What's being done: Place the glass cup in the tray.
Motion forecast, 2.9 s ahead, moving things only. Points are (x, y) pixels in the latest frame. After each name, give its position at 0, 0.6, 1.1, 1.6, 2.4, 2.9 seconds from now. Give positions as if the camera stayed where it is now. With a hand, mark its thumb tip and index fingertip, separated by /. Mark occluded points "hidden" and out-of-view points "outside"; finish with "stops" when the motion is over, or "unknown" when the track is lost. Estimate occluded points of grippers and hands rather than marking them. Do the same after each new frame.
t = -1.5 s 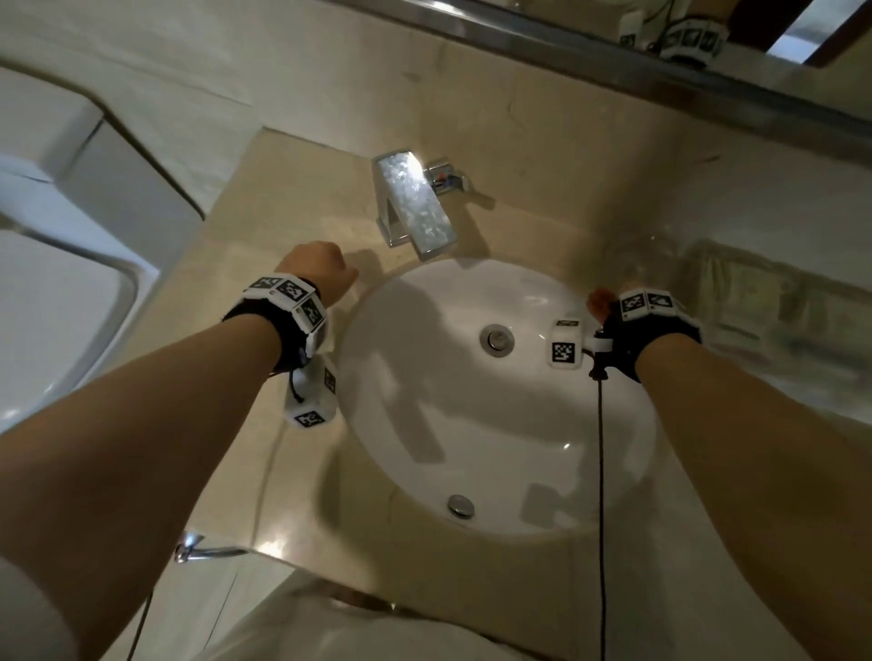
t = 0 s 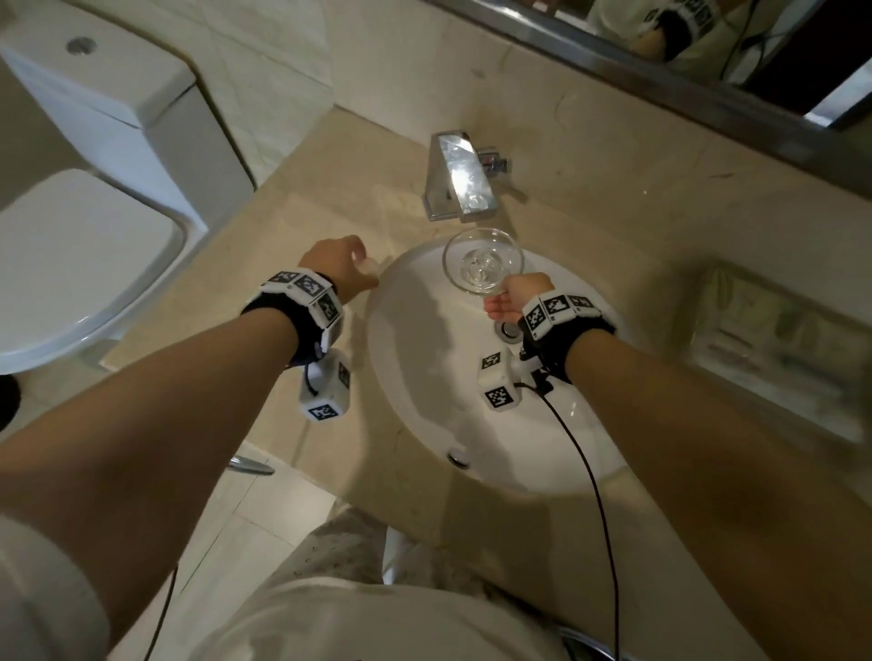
clear glass cup: (482, 260) (562, 278) (603, 300) (626, 301) (846, 346) (844, 350)
small white soap: (365, 266) (500, 262) (593, 278) (627, 305) (846, 356) (845, 360)
left hand: (378, 277)/(363, 262) (509, 277)/(504, 257) (599, 294)/(602, 272) (620, 286)/(624, 273) (677, 280)/(677, 283) (660, 276)/(659, 277)
right hand: (503, 289)/(493, 295) (579, 312)/(575, 315) (605, 326)/(603, 330) (630, 334)/(632, 339) (835, 388)/(827, 379) (829, 380)/(825, 386)

